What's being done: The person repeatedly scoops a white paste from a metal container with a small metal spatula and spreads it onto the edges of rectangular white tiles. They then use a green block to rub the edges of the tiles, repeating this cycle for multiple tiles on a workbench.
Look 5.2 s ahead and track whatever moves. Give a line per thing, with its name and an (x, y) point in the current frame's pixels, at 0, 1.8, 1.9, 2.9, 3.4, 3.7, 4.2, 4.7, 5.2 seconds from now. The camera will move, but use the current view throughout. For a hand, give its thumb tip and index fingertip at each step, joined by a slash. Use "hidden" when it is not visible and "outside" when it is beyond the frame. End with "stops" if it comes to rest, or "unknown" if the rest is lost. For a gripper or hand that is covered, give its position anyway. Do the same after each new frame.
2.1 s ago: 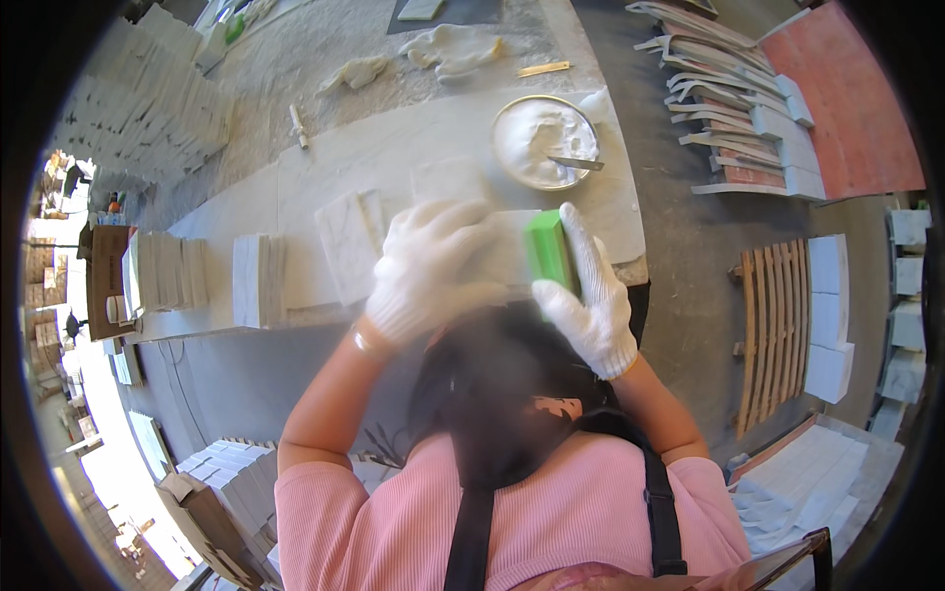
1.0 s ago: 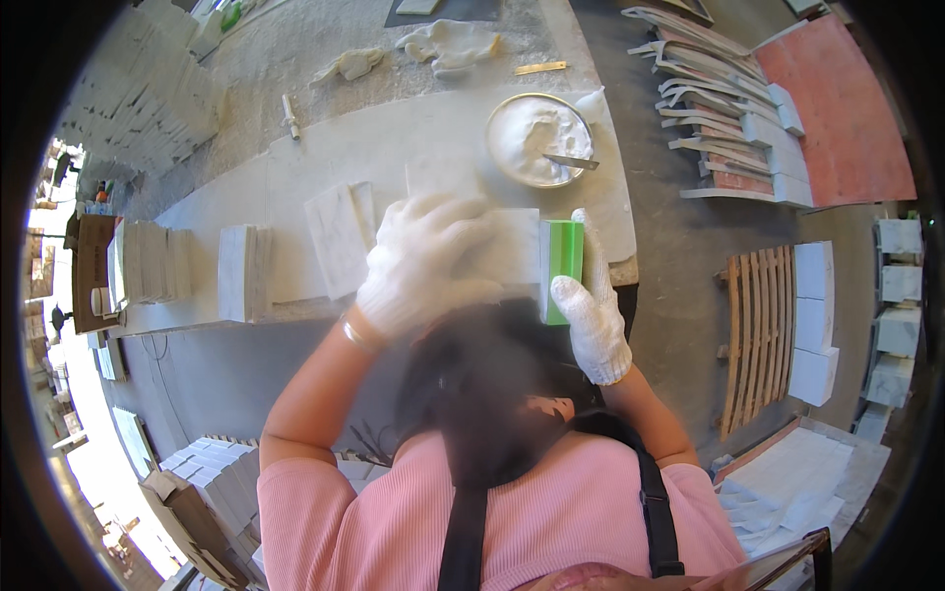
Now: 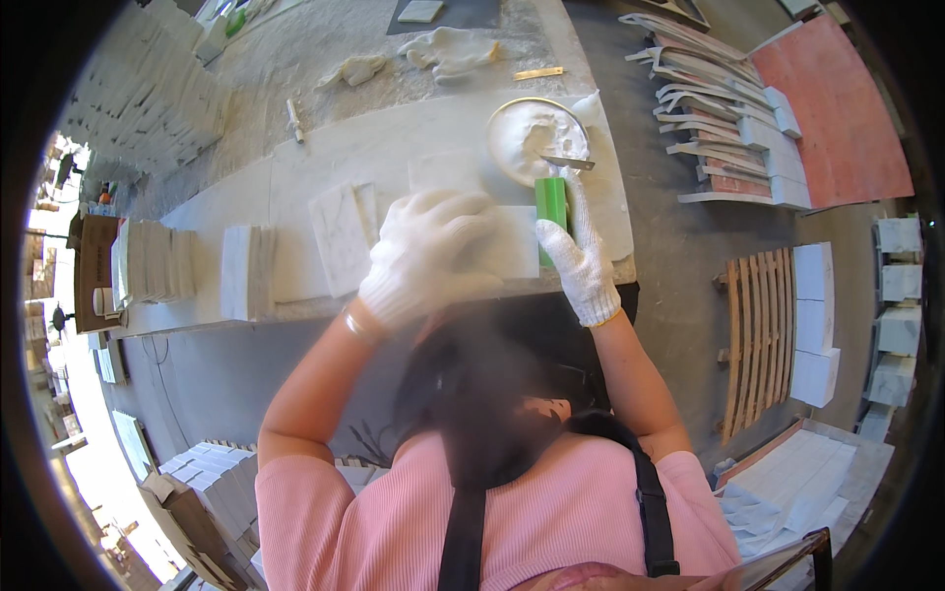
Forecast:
small metal spatula blade: (569, 163) (569, 163) (569, 163) (556, 161) (514, 203) (512, 239) (507, 242) (508, 242) (507, 251)
left hand: (489, 283)/(490, 219) (489, 283)/(483, 216) (489, 283)/(482, 216) (482, 280)/(482, 217) (474, 282)/(470, 219) stops
right hand: (543, 243)/(567, 178) (548, 282)/(543, 231) (542, 283)/(540, 226) (569, 168)/(573, 162) (519, 219)/(513, 189) (522, 251)/(511, 218) (516, 251)/(506, 220) (519, 253)/(511, 219) (518, 263)/(508, 228)

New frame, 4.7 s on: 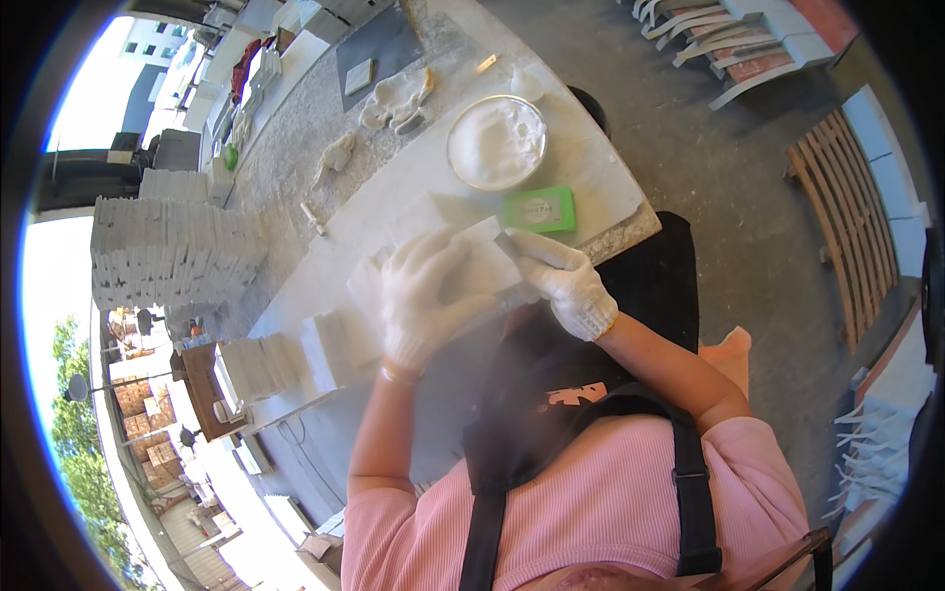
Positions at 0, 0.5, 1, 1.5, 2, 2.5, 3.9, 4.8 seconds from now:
small metal spatula blade: (509, 248) (511, 258) (515, 264) (542, 257) (533, 231) (522, 203) hidden (578, 279)
rectangular white marble tile: (472, 264) (472, 264) (471, 263) (471, 260) (474, 257) (477, 259) (473, 259) (537, 307)
left hand: (486, 300)/(458, 246) (487, 298)/(459, 244) (487, 300)/(456, 240) (486, 294)/(459, 243) (493, 290)/(466, 237) (500, 292)/(471, 234) (494, 294)/(457, 233) (529, 295)/(527, 275)
right hand: (518, 256)/(501, 227) (519, 266)/(501, 237) (524, 263)/(505, 241) (548, 267)/(534, 236) (540, 266)/(529, 216) (541, 216)/(529, 185) (539, 272)/(527, 261) (597, 279)/(586, 263)

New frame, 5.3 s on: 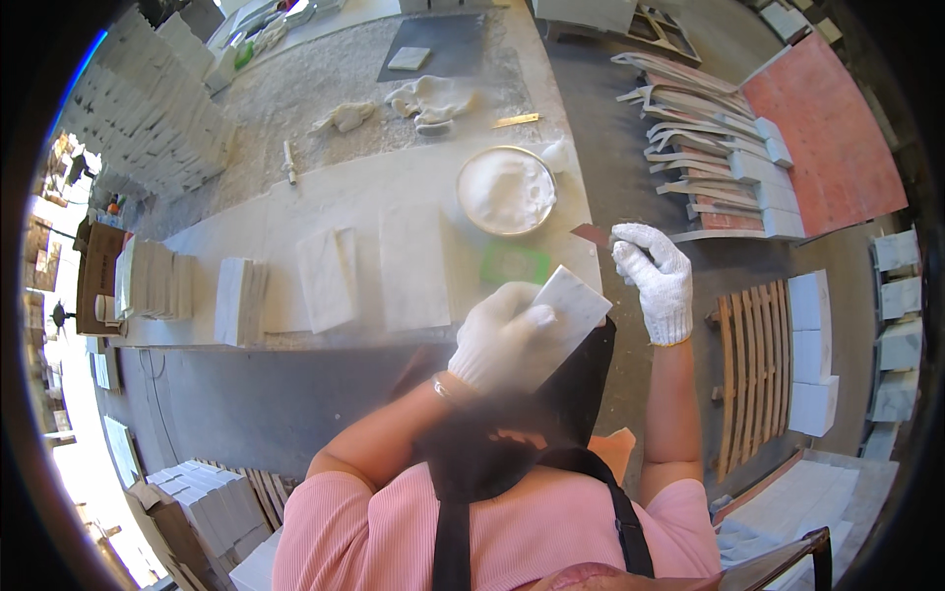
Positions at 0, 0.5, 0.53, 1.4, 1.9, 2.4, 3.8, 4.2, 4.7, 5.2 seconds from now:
small metal spatula blade: (595, 236) (538, 196) (537, 196) (543, 187) (540, 182) (544, 189) (542, 204) (556, 191) stops
rectangular white marble tile: (552, 325) (542, 279) (542, 278) (538, 255) (539, 258) (540, 255) (539, 260) (539, 257) (535, 268) (532, 266)
left hand: (548, 313)/(542, 299) (536, 274)/(526, 260) (536, 273)/(526, 259) (530, 258)/(520, 244) (530, 261)/(518, 247) (530, 258)/(524, 245) (525, 257)/(521, 243) (527, 256)/(522, 242) (515, 261)/(511, 248) (516, 262)/(510, 246)
right hand: (617, 247)/(616, 231) (545, 195)/(546, 189) (542, 196)/(543, 191) (563, 191)/(556, 183) (563, 186)/(557, 174) (566, 191)/(559, 183) (567, 205)/(559, 199) (579, 194)/(575, 186) (576, 172)/(593, 159) (550, 176)/(550, 160)

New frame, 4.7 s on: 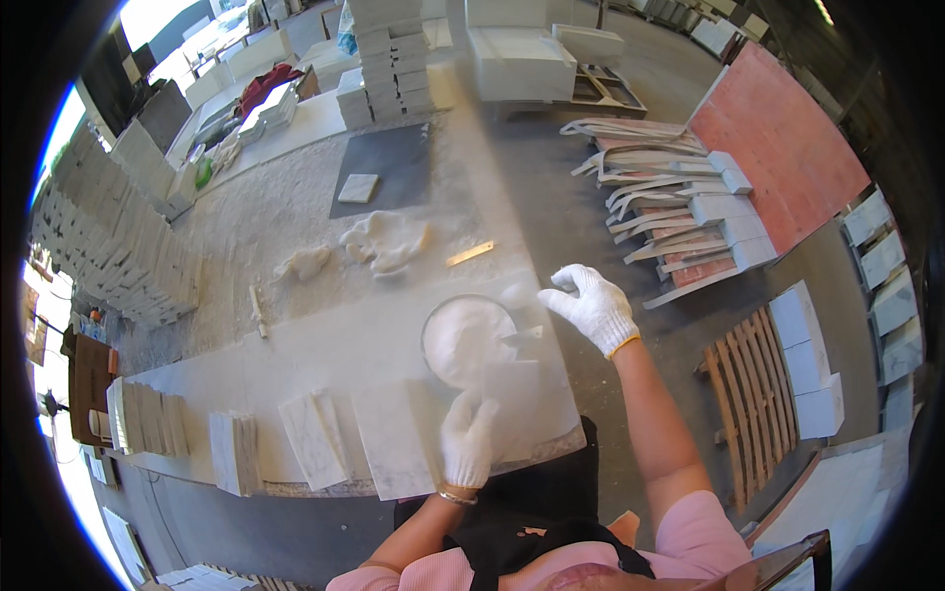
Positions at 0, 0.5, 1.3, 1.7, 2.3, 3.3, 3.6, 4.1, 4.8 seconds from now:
small white squeeze bottle: (518, 294) (517, 288) (548, 358) (539, 358) (536, 357) (517, 288) stops
right hand: (538, 301)/(554, 279) (514, 306)/(511, 286) (554, 368)/(545, 344) (546, 368)/(536, 352) (544, 366)/(535, 351) (520, 295)/(522, 275) (534, 290)/(534, 271) (533, 326)/(526, 314) (533, 336)/(526, 324)

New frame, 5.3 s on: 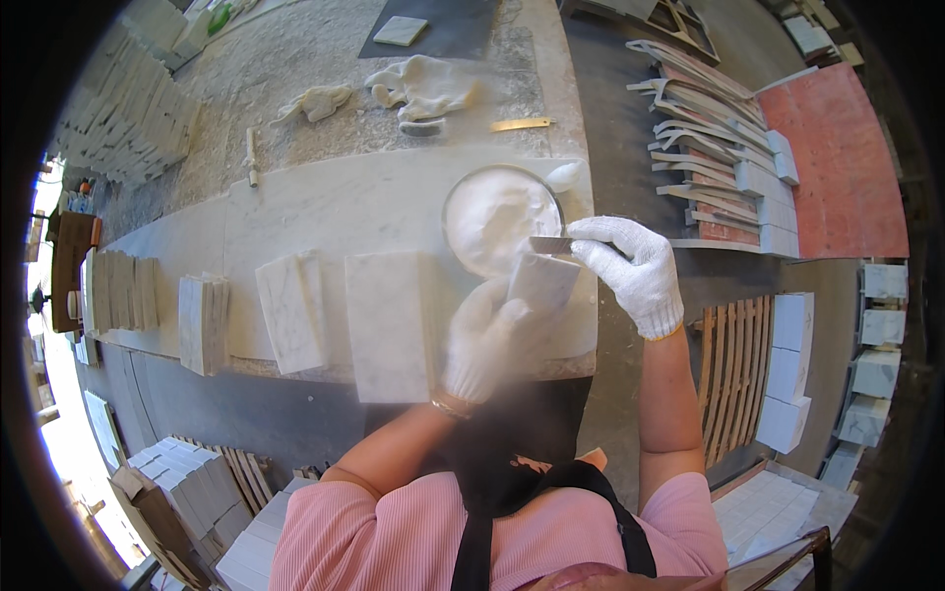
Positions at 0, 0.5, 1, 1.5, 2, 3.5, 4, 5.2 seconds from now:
small metal spatula blade: (557, 245) (554, 236) (569, 241) (571, 232) (571, 232) (571, 232) (571, 232) (565, 226)
small white squeeze bottle: (564, 176) (564, 176) (564, 176) (564, 176) (614, 198) (586, 264) (612, 203) (565, 178)
right hand: (582, 249)/(577, 231) (584, 236)/(579, 219) (597, 238)/(592, 223) (580, 188)/(587, 174) (600, 219)/(600, 189) (581, 277)/(573, 253) (602, 220)/(604, 189) (578, 225)/(577, 213)

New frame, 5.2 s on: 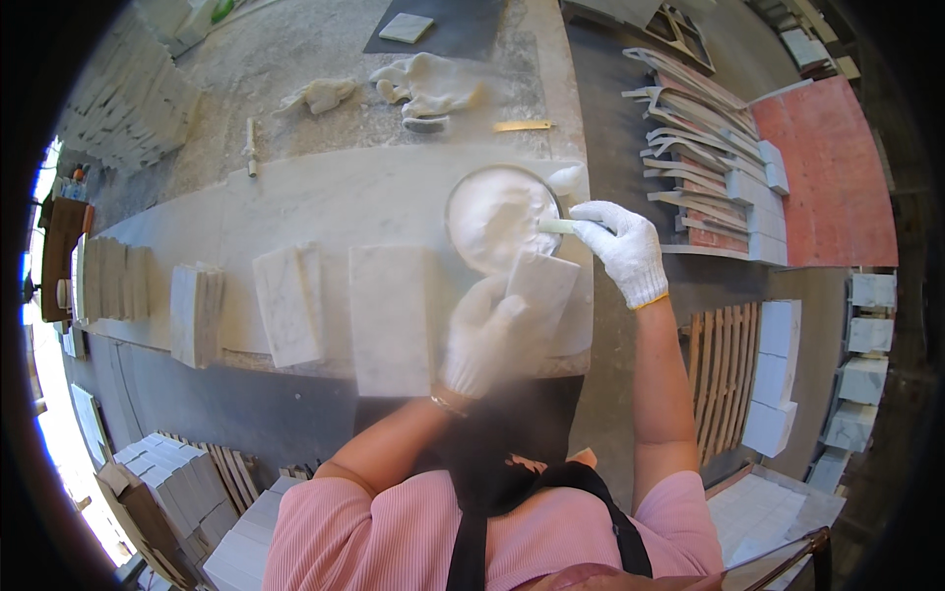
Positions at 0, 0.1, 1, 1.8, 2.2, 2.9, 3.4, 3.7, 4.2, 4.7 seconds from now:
small metal spatula blade: (564, 226) (561, 231) (566, 222) (628, 312) (557, 351) (457, 356) (462, 355) (460, 363) (455, 360) (488, 409)
rectangular white marble tile: (534, 301) (535, 301) (534, 299) (496, 394) (405, 345) (417, 354) (420, 358) (420, 356) (420, 355) (420, 343)
left hand: (522, 302)/(521, 282) (523, 301)/(523, 282) (521, 299)/(521, 279) (486, 369)/(496, 332) (409, 317)/(435, 302) (421, 326)/(429, 282) (423, 318)/(430, 282) (419, 316)/(429, 283) (416, 312)/(429, 281) (411, 327)/(428, 273)
right hand: (576, 226)/(574, 214) (573, 228)/(568, 215) (598, 241)/(599, 215) (639, 319)/(640, 305) (573, 363)/(571, 351) (498, 350)/(489, 331) (495, 373)/(486, 348) (498, 368)/(484, 346) (494, 369)/(481, 349) (498, 408)/(492, 390)

